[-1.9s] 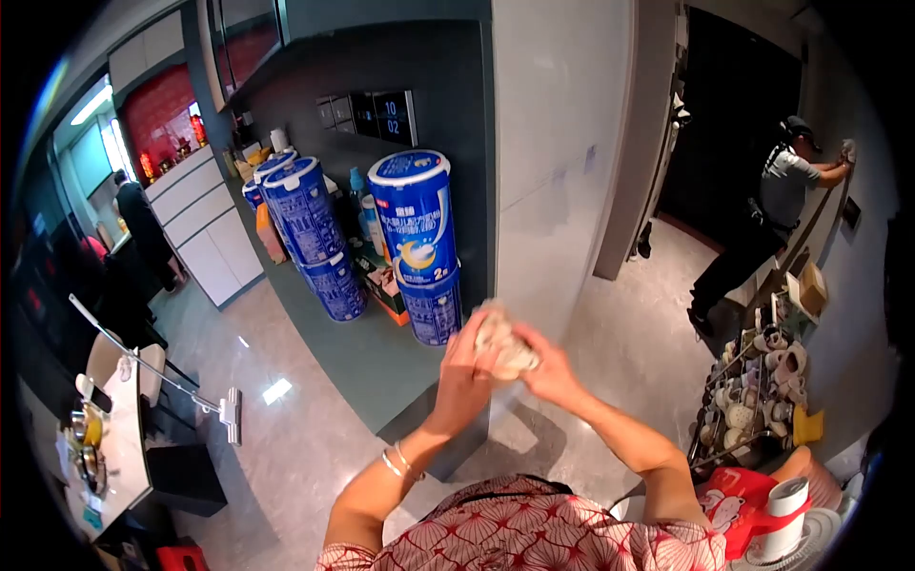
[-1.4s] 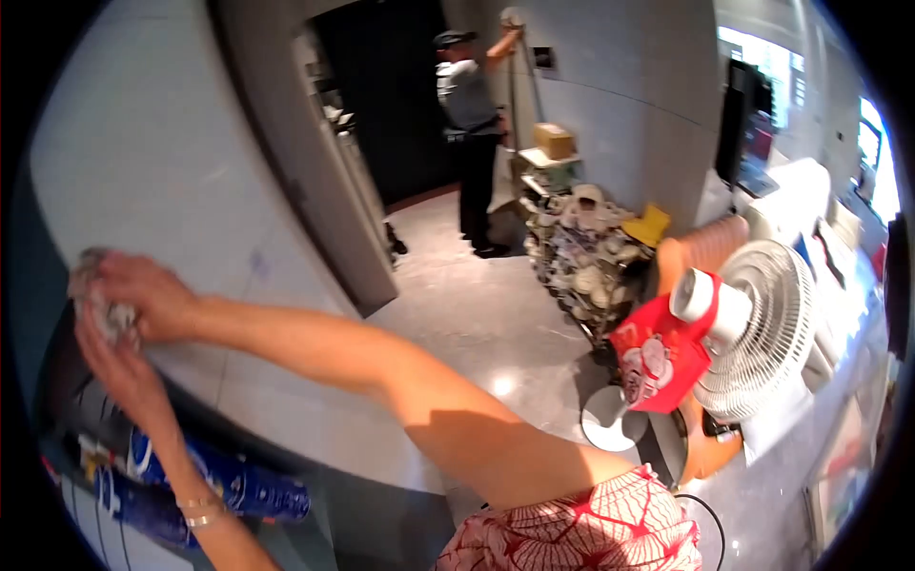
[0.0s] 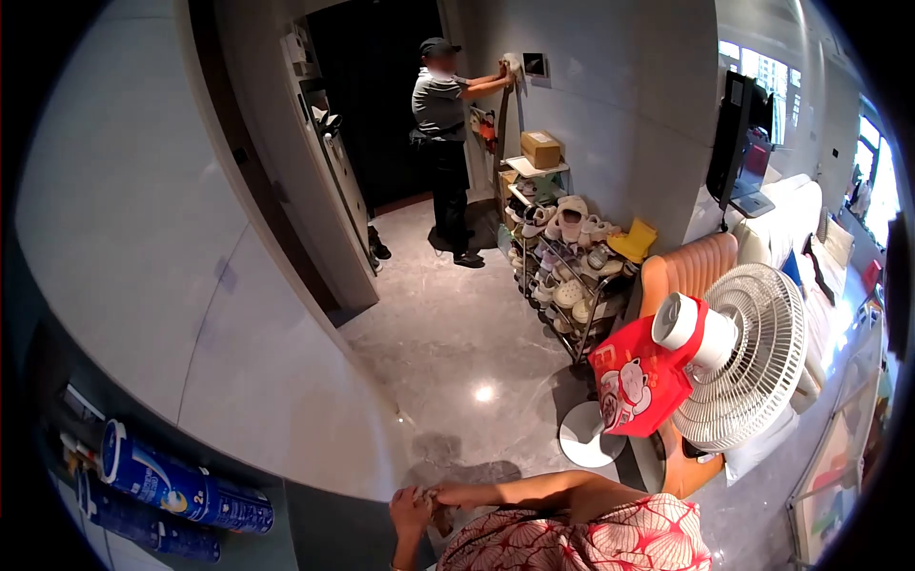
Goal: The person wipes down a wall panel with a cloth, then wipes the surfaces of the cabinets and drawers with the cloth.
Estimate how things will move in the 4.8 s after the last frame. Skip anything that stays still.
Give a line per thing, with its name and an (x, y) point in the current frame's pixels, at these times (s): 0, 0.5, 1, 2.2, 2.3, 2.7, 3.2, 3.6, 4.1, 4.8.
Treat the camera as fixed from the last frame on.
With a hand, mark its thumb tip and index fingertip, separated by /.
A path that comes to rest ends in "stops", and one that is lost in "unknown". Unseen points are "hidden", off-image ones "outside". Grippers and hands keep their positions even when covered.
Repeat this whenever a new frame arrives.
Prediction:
beige cloth with orange stripes: (433, 507) (451, 469) (433, 489) hidden hidden hidden outside hidden hidden outside
left hand: (426, 495)/(417, 487) (443, 460)/(436, 452) (429, 475)/(426, 475) (430, 514)/(420, 515) (414, 540)/(406, 543) outside outside (385, 564)/(381, 565) outside outside
right hand: (430, 504)/(420, 505) (460, 457)/(447, 471) (442, 490)/(430, 474) (424, 531)/(411, 523) (421, 550)/(407, 543) outside outside outside outside outside

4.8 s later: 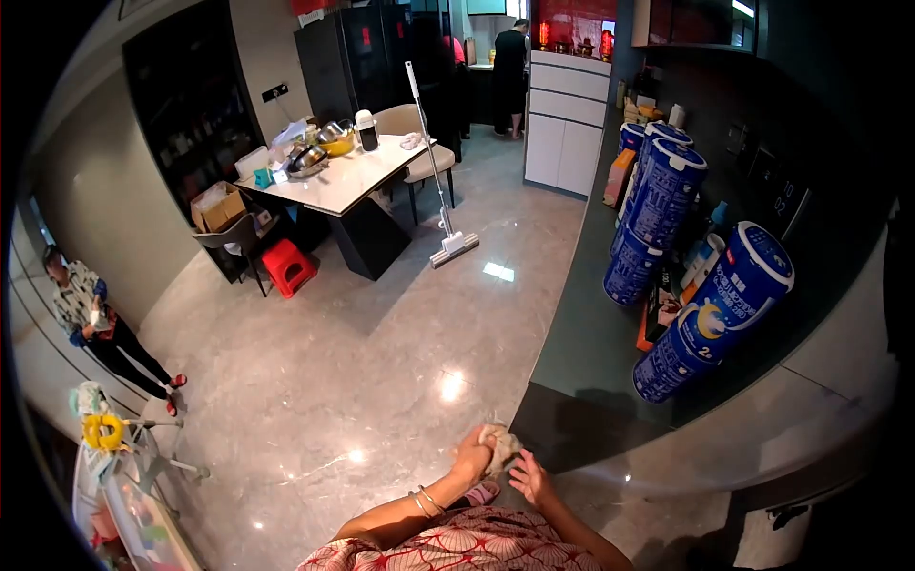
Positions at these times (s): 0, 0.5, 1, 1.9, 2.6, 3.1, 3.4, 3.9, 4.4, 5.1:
beige cloth with orange stripes: (499, 450) (522, 465) (516, 462) (524, 461) (530, 469) (554, 472) (570, 475) (562, 462) (608, 505) (674, 478)
left hand: (496, 436)/(500, 429) (523, 450)/(528, 445) (499, 442)/(505, 437) (514, 451)/(519, 450) (530, 460)/(533, 450) (555, 460)/(557, 447) (563, 469)/(572, 451) (554, 456)/(559, 447) (613, 506)/(622, 503) (661, 474)/(671, 456)
right hand: (527, 454)/(522, 450) (549, 445)/(518, 444) (550, 446)/(523, 443) (558, 438)/(538, 436) (560, 448)/(541, 446) (588, 463)/(566, 457) (599, 468)/(577, 458) (595, 472)/(605, 468) (621, 495)/(610, 483) (685, 478)/(687, 458)

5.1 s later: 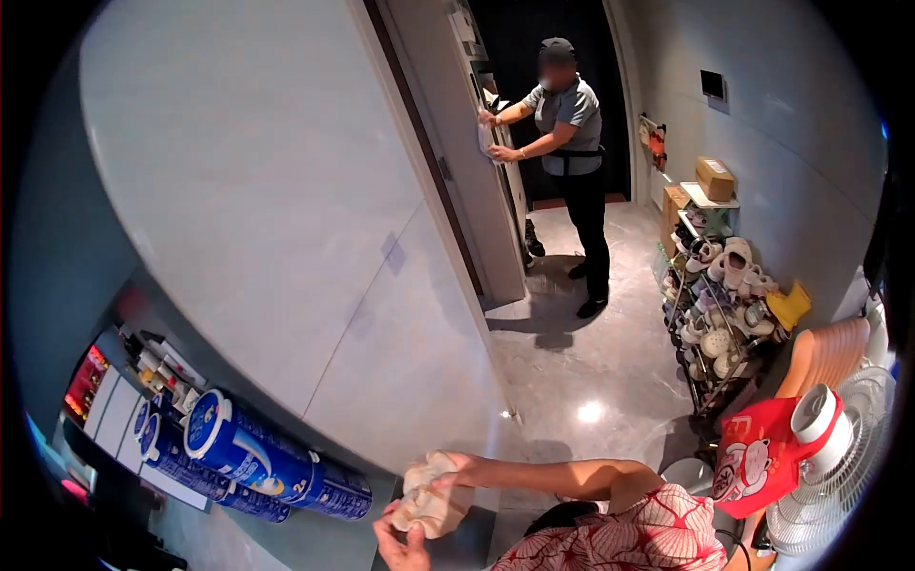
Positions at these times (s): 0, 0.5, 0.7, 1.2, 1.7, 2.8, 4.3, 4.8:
beige cloth with orange stripes: (432, 495) (420, 336) (420, 277) (385, 136) (301, 118) (211, 22) hidden hidden
left hand: (419, 524)/(403, 511) (396, 351)/(373, 349) (403, 299)/(384, 296) (346, 161)/(350, 111) (308, 149)/(289, 93) (213, 1)/outside unknown
right hand: (434, 481)/(421, 469) (442, 324)/(427, 311) (443, 263)/(430, 243) (397, 102)/(399, 77) (268, 63)/(268, 35) (243, 22)/(242, 2) unknown

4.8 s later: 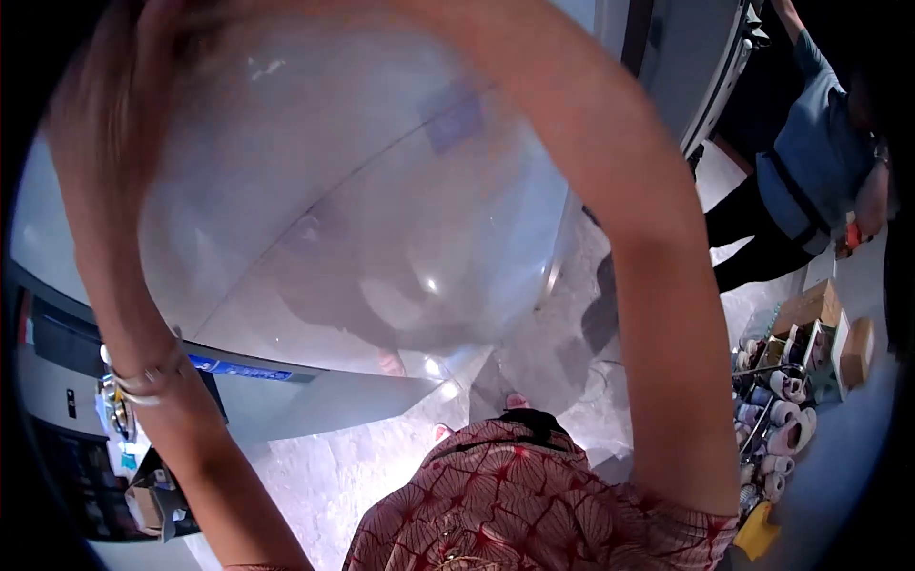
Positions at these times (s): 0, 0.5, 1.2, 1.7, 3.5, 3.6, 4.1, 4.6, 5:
beige cloth with orange stripes: hidden hidden (522, 270) (470, 300) (355, 302) (312, 306) (320, 374) (311, 398) (325, 389)

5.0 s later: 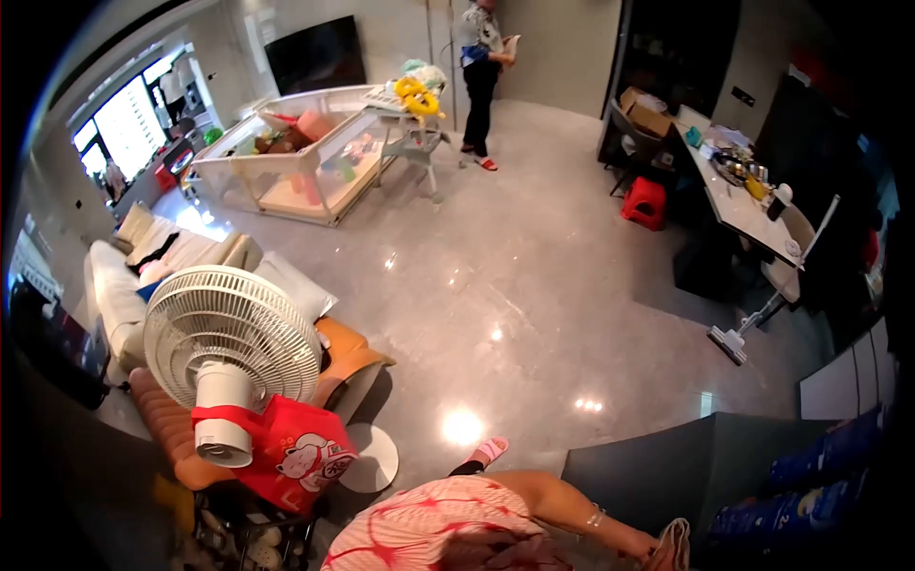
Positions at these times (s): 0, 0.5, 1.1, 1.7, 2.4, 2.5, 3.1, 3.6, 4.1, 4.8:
beige cloth with orange stripes: (673, 544) (632, 540) outside (591, 552) (641, 447) (632, 447) (575, 449) (573, 499) (624, 465) (664, 438)
left hand: (633, 558)/(650, 552) (521, 530)/(523, 527) (474, 520)/(472, 523) (487, 513)/(491, 513) (503, 476)/(505, 477) (499, 477)/(501, 478) (496, 484)/(498, 478) (488, 490)/(491, 486) (505, 451)/(509, 447) (516, 430)/(516, 428)
right hand: (647, 563)/(666, 544) (619, 556)/(627, 543) outside/(583, 568) (590, 558)/(584, 552) (634, 470)/(638, 455) (625, 469)/(629, 455) (572, 460)/(576, 455) (571, 505)/(573, 502) (624, 479)/(621, 474) (661, 460)/(660, 448)

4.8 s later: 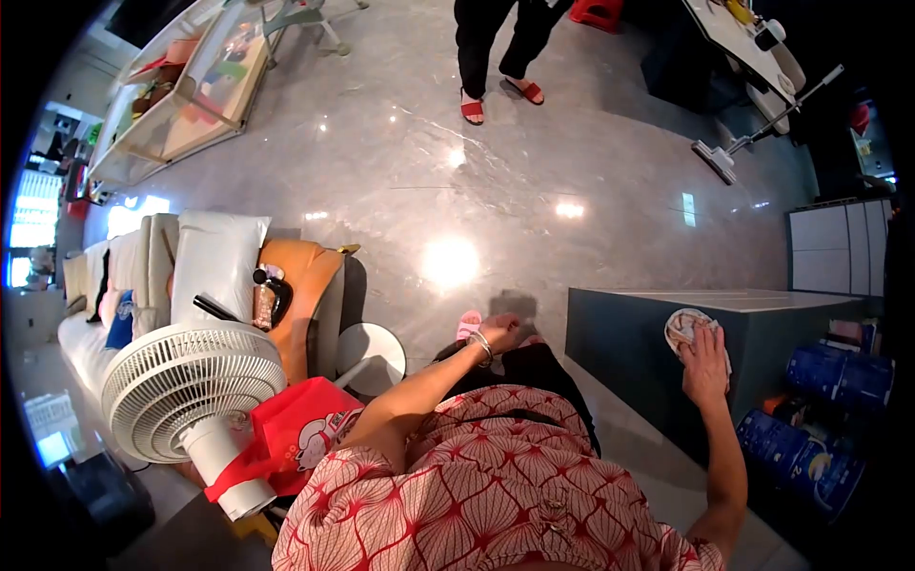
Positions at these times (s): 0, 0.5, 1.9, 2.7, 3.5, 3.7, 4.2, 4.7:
beige cloth with orange stripes: (692, 333) (649, 320) hidden (679, 280) (742, 299) (778, 295) (815, 298) (726, 290)
left hand: (517, 327)/(517, 322) (500, 298)/(498, 297) (515, 174)/(515, 175) (619, 177)/(616, 180) (628, 148)/(625, 150) (642, 155)/(639, 157) (674, 191)/(671, 194) (671, 161)/(669, 164)
right hand: (690, 361)/(688, 345) (652, 337)/(643, 318) (646, 288)/(649, 295) (674, 273)/(673, 272) (739, 297)/(738, 300) (776, 295)/(775, 297) (811, 294)/(814, 296) (728, 296)/(725, 296)

